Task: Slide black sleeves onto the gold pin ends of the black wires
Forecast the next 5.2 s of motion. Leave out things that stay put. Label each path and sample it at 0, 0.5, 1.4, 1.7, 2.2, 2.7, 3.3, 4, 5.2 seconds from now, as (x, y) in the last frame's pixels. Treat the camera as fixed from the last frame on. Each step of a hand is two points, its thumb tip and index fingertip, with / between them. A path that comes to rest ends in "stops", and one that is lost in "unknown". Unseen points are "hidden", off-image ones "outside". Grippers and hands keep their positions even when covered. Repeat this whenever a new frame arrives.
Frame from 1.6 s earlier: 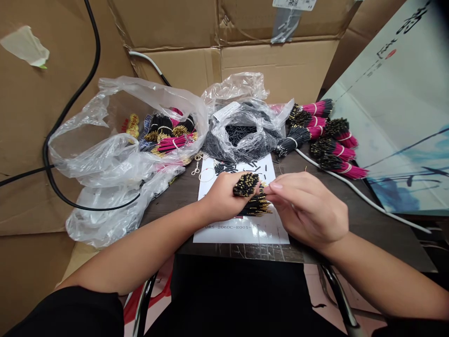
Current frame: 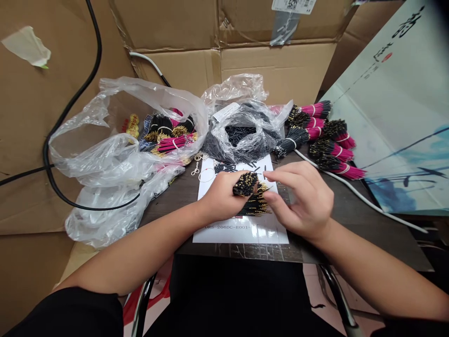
thick bundle of black wires with gold pins: (246, 184) (239, 180) (247, 184) (247, 184) (247, 189) (248, 192) (248, 191) (255, 197) (254, 197)
left hand: (254, 190)/(252, 192) (255, 181)/(251, 188) (244, 192)/(247, 191) (247, 192)/(246, 192) (265, 203)/(261, 210) (269, 209)/(255, 217) (270, 209)/(249, 214) (259, 205)/(256, 204) (250, 197)/(252, 189)
right hand: (263, 194)/(266, 174) (261, 184)/(259, 183) (259, 201)/(258, 197) (260, 200)/(255, 194) (246, 227)/(256, 180) (245, 234)/(246, 181) (247, 225)/(247, 181) (260, 216)/(253, 167) (250, 208)/(236, 179)

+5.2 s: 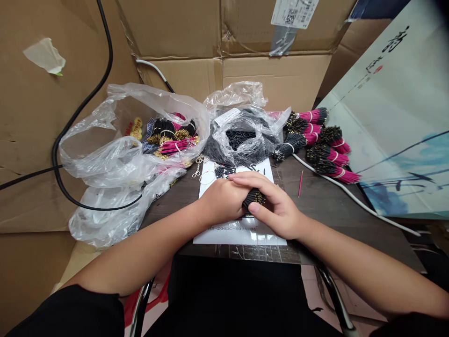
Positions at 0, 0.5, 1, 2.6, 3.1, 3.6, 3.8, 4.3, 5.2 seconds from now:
thick bundle of black wires with gold pins: (254, 199) (251, 201) (247, 198) (248, 193) (247, 199) (251, 197) (246, 194) (243, 197) (242, 194)
left hand: (250, 199)/(252, 191) (261, 209)/(255, 211) (266, 212)/(258, 213) (272, 206)/(263, 213) (271, 211)/(266, 215) (270, 205)/(260, 214) (267, 204)/(259, 215) (265, 205)/(257, 216) (270, 205)/(254, 220)
right hand: (250, 208)/(237, 181) (253, 240)/(259, 174) (251, 227)/(257, 194) (244, 228)/(246, 224) (240, 237)/(243, 233) (245, 222)/(249, 221) (248, 202)/(259, 190) (254, 207)/(259, 191) (251, 210)/(254, 187)

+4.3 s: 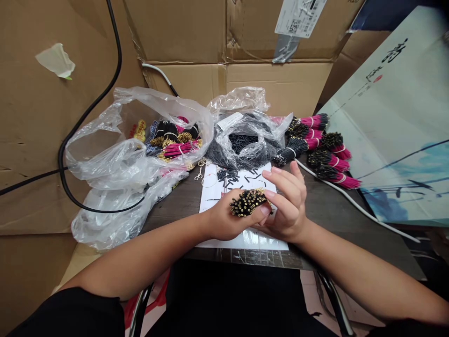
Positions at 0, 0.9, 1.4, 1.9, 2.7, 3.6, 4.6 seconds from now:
thick bundle of black wires with gold pins: (248, 202) (246, 199) (243, 194) (242, 190) (250, 202) (242, 186) (241, 188)
single pink wire: (304, 186) (304, 186) (304, 186) (297, 178) (291, 171) (287, 170) (287, 170)
left hand: (270, 211)/(261, 222) (275, 211)/(258, 225) (268, 199)/(256, 212) (260, 190)/(253, 200) (252, 207)/(257, 204) (265, 186)/(258, 202) (262, 188)/(246, 201)
right hand: (258, 212)/(264, 197) (255, 215)/(260, 193) (250, 220)/(262, 178) (280, 188)/(274, 180) (293, 177)/(291, 173) (266, 208)/(265, 193) (267, 178)/(264, 177)

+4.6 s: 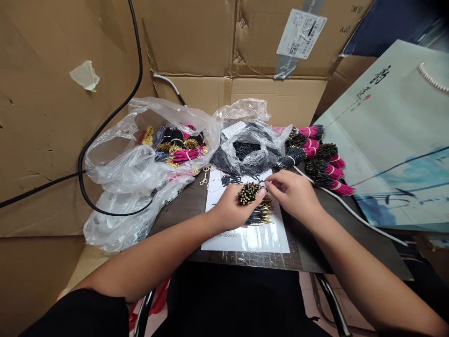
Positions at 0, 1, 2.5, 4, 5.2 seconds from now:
thick bundle of black wires with gold pins: (248, 194) (245, 199) (256, 206) (331, 206) (328, 207)
left hand: (268, 194)/(252, 205) (274, 209)/(291, 209) (267, 213)/(275, 182) (252, 187)/(267, 169) (231, 176)/(246, 172)
right hand: (271, 184)/(268, 183) (246, 220)/(230, 205) (256, 216)/(256, 218) (325, 216)/(345, 210) (302, 205)/(304, 194)

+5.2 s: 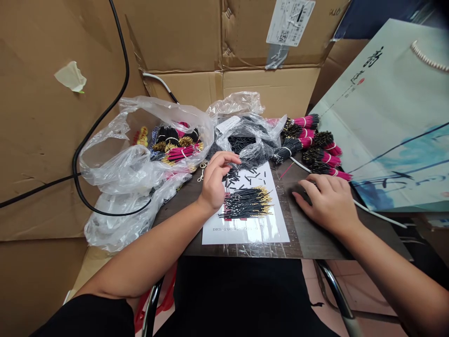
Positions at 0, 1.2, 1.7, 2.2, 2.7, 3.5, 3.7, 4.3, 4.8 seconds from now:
small bunch of black wires with gold pins: (246, 211) (246, 211) (238, 211) (239, 216) (242, 223) (267, 205) (264, 206) (263, 198) (267, 193)
left hand: (225, 169)/(240, 165) (228, 172)/(242, 167) (228, 171)/(242, 167) (228, 171)/(241, 166) (223, 169)/(235, 165) (281, 228)/(282, 180) (283, 227)/(280, 193) (274, 210)/(267, 195) (268, 202)/(267, 187)
right hand: (299, 195)/(300, 184) (252, 206)/(250, 203) (250, 215)/(249, 212) (248, 216)/(249, 215) (250, 224)/(248, 218) (266, 219)/(266, 209) (262, 222)/(261, 209) (265, 209)/(262, 197) (266, 205)/(262, 193)

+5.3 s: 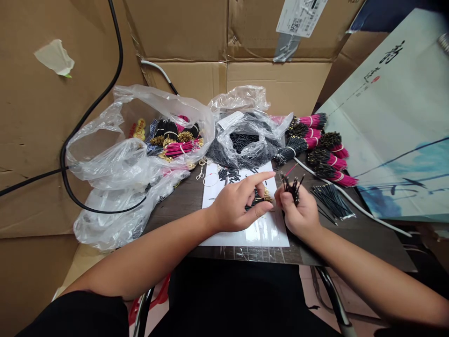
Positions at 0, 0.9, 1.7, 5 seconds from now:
small bunch of black wires with gold pins: (291, 191) (304, 192) hidden (270, 226)
left hand: (271, 210)/(272, 177) (272, 207)/(269, 200) (310, 234)/(322, 186) (293, 233)/(282, 235)
right hand: (282, 196)/(280, 197) (285, 186)/(292, 197) (286, 189)/(281, 188) (284, 234)/(270, 200)

